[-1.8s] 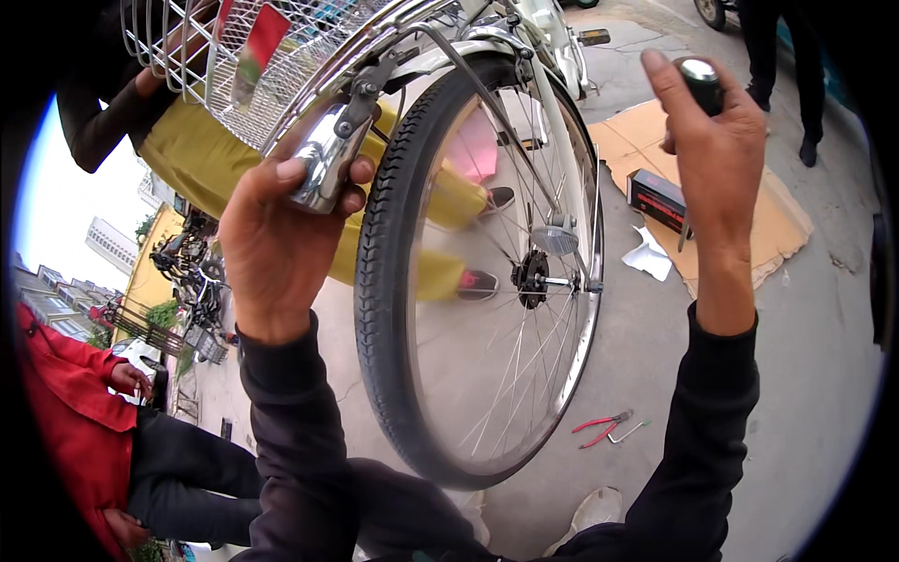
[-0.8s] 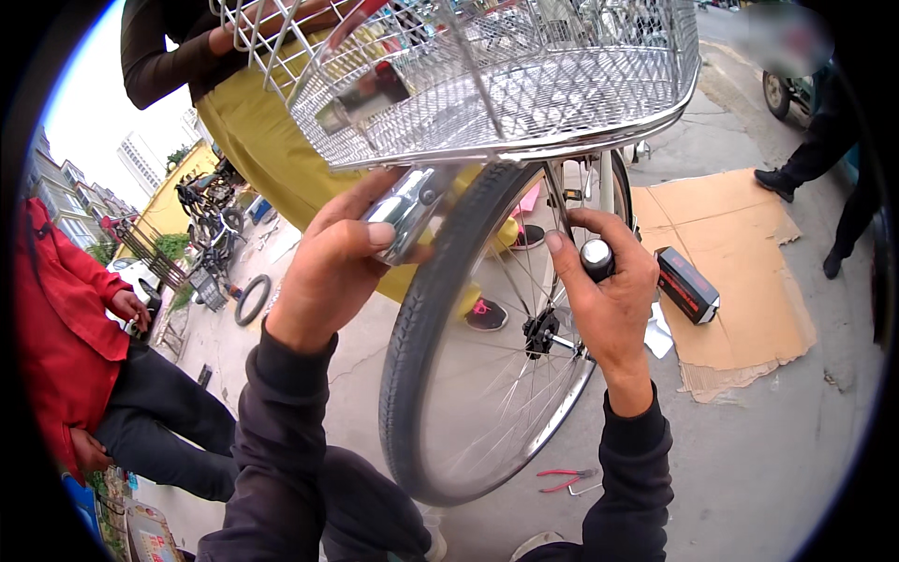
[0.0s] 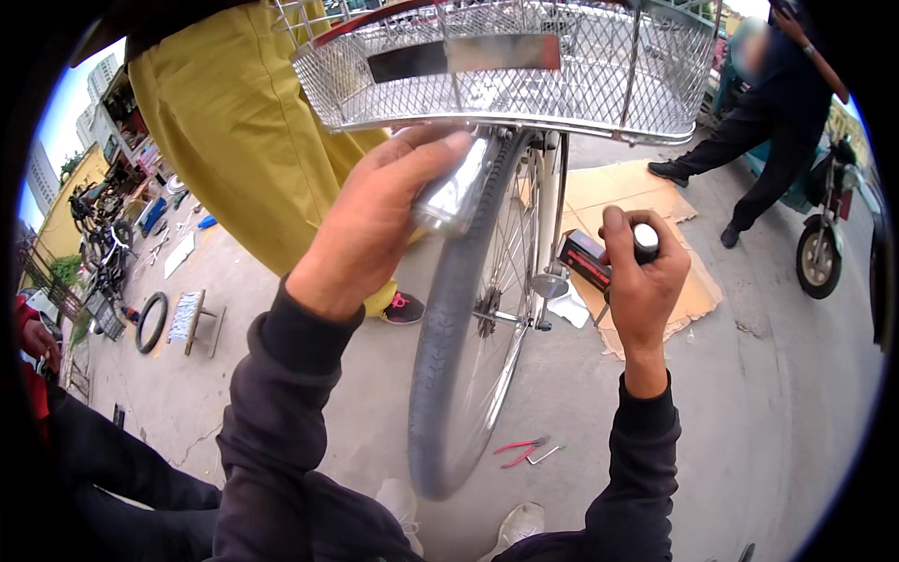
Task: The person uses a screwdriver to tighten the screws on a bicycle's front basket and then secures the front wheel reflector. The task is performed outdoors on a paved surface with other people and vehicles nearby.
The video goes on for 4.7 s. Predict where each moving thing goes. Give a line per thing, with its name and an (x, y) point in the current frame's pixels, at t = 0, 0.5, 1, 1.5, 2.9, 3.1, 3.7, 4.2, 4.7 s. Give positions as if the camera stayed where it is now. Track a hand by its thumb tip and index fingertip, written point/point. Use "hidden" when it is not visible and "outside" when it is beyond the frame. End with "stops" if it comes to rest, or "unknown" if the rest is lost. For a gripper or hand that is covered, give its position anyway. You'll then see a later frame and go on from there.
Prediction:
black-handled screwdriver: (639, 249) (729, 316) hidden outside outside outside outside outside outside
chrome bicycle headlight: (455, 185) (466, 226) hidden hidden (500, 198) (500, 193) hidden hidden hidden
left hand: (460, 140)/(477, 135) (469, 183)/(481, 166) (474, 238)/(473, 226) (510, 253)/(500, 257) (454, 203)/(452, 224) (452, 199)/(450, 220) (509, 182)/(497, 193) (526, 207)/(485, 172) (518, 224)/(465, 208)
right hand: (610, 214)/(613, 239) (836, 213)/(744, 277) unknown

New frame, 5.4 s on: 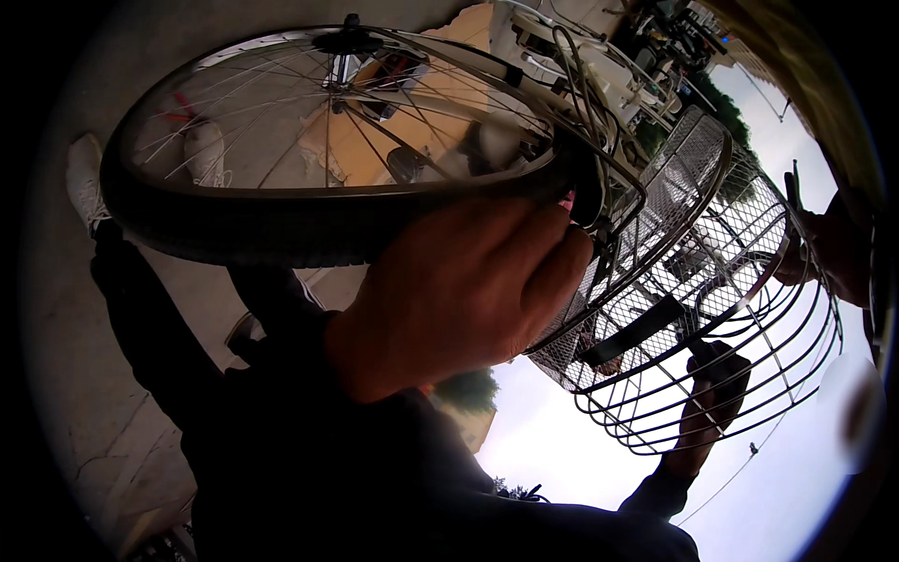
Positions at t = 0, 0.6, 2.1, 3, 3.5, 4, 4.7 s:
black-handled screwdriver: (700, 351) (697, 356) (697, 362) (698, 356) (705, 335) (705, 344) (718, 377)
chrome bicycle headlight: hidden hidden (539, 239) (496, 225) (498, 222) (510, 227) (495, 220)
left hand: (556, 259)/(578, 228) (562, 266)/(580, 236) (514, 263)/(558, 199) (481, 253)/(502, 188) (510, 251)/(510, 174) (559, 239)/(515, 181) (544, 185)/(517, 178)
right hand: (705, 359)/(706, 361) (709, 356)/(684, 364) (688, 377)/(719, 359) (699, 363)/(722, 346) (702, 344)/(721, 331) (701, 350)/(720, 335) (708, 391)/(726, 361)

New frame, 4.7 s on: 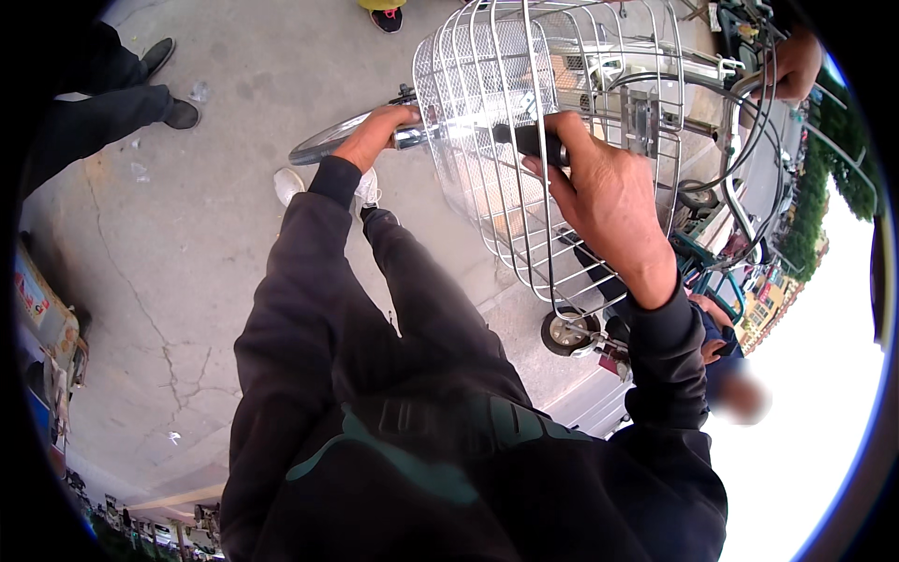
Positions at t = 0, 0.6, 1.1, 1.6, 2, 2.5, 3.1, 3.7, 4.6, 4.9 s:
chrome bicycle headlight: (412, 136) (407, 131) (390, 136) (391, 133) (402, 133) (404, 132) (399, 134) stops
left hand: (414, 112)/(428, 120) (407, 100)/(422, 112) (390, 99)/(405, 108) (383, 96)/(401, 102) (403, 99)/(419, 108) (400, 100)/(417, 107) (400, 97)/(415, 107) (418, 114)/(425, 118) (429, 111)/(432, 109) (426, 116)/(431, 117)
right hand: (529, 159)/(563, 134) (534, 152)/(565, 126) (508, 157)/(542, 125) (510, 147)/(535, 120) (524, 139)/(559, 125) (529, 147)/(564, 123) (522, 141)/(550, 122) stops

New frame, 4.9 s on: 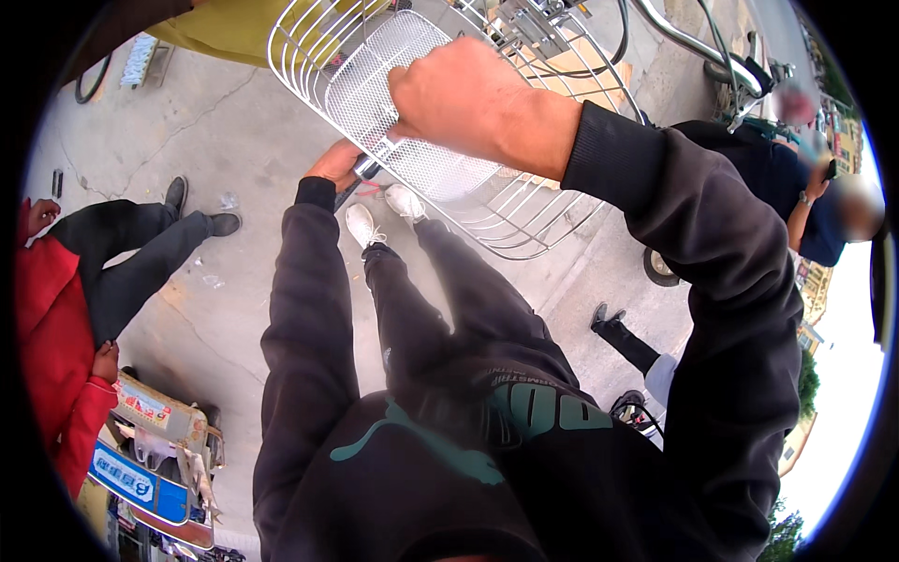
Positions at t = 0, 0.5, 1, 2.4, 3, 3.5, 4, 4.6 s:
left hand: (374, 137)/(385, 133) (367, 133)/(380, 133) (360, 146)/(369, 134) (334, 161)/(371, 138) (344, 155)/(371, 143) (340, 167)/(374, 144) stops
right hand: (405, 127)/(418, 97) (396, 133)/(392, 110) (385, 115)/(394, 96) (415, 134)/(399, 97) (425, 137)/(417, 112) (426, 119)/(424, 113) (437, 129)/(434, 120) (418, 119)/(416, 112)

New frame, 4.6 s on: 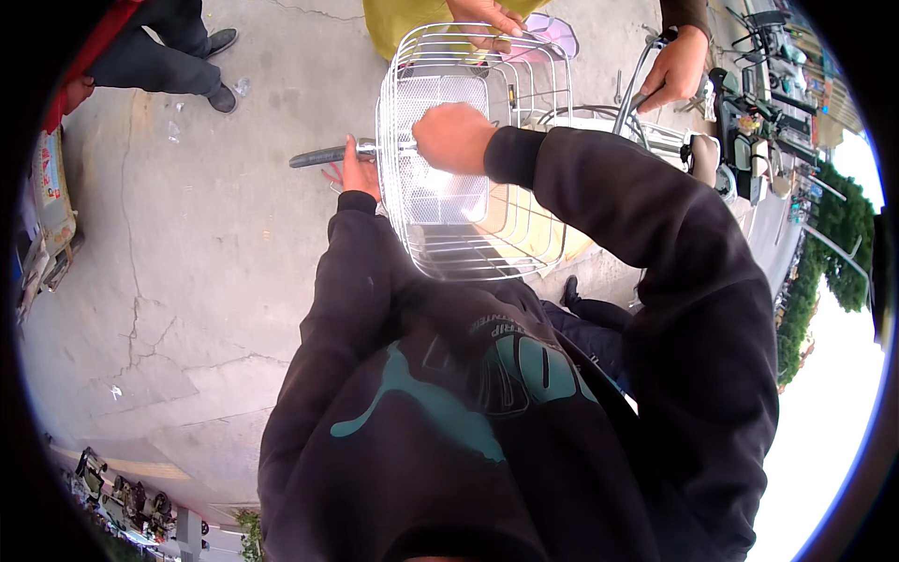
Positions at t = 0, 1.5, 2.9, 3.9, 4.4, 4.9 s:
black-handled screwdriver: (412, 145) (474, 174) (446, 149) (428, 155) (428, 154) (445, 155)
left hand: (349, 137)/(383, 142) (361, 143)/(395, 153) (350, 141)/(398, 149) stops
right hand: (431, 149)/(433, 145) (498, 189)/(499, 174) (467, 167)/(469, 161) (455, 157)/(448, 154) (450, 168)/(448, 166) (456, 163)/(462, 160)

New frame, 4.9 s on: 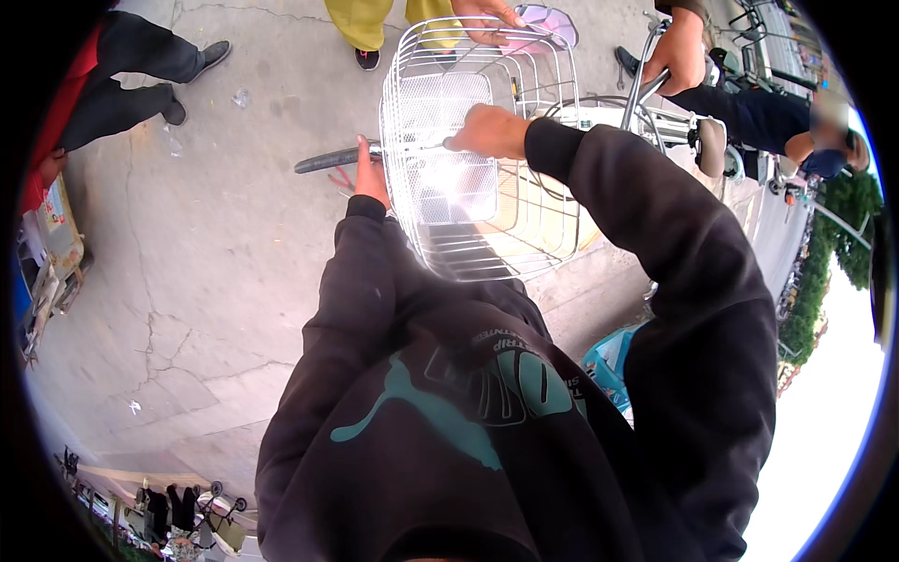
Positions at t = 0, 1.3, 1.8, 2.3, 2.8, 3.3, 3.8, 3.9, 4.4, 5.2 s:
black-handled screwdriver: (449, 143) (454, 137) (448, 139) (443, 137) (449, 139) (438, 144) stops
left hand: (360, 138)/(405, 142) (343, 154)/(401, 147) (345, 150)/(400, 147) (348, 151)/(403, 152) (346, 152)/(403, 156) (347, 153)/(408, 159) (355, 154)/(408, 161) (355, 152)/(409, 158) (358, 152)/(410, 159) (364, 150)/(409, 154)
right hand: (462, 150)/(467, 147) (470, 145)/(478, 133) (449, 149)/(472, 144) (447, 134)/(460, 132) (459, 142)/(467, 141) (455, 150)/(456, 150) (462, 161)/(464, 159) (460, 155)/(463, 156) (466, 155)/(469, 152) (458, 151)/(463, 151)

